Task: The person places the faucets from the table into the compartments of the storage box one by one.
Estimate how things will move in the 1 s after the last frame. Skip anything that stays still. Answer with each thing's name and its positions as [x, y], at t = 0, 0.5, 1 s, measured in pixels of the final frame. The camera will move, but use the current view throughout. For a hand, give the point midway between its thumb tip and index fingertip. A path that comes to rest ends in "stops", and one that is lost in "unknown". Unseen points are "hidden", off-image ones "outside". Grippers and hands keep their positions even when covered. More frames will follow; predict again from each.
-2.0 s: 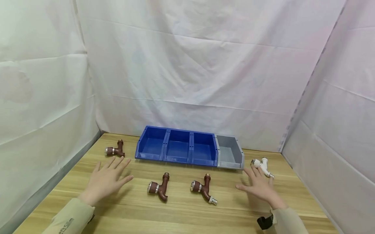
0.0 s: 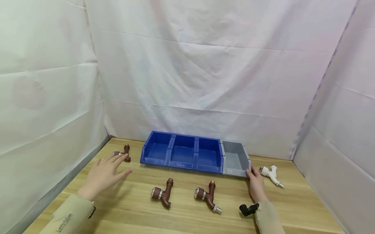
left hand: [128, 163] [127, 158] [130, 155]

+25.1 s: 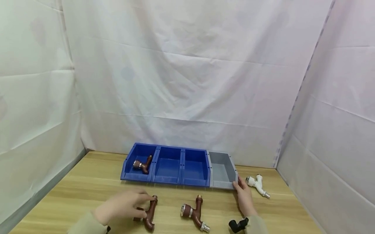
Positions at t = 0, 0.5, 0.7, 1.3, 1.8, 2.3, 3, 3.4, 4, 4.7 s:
left hand: [150, 209] [150, 222] [148, 226] [153, 229] [149, 229] [151, 229] [151, 229] [151, 227] stops

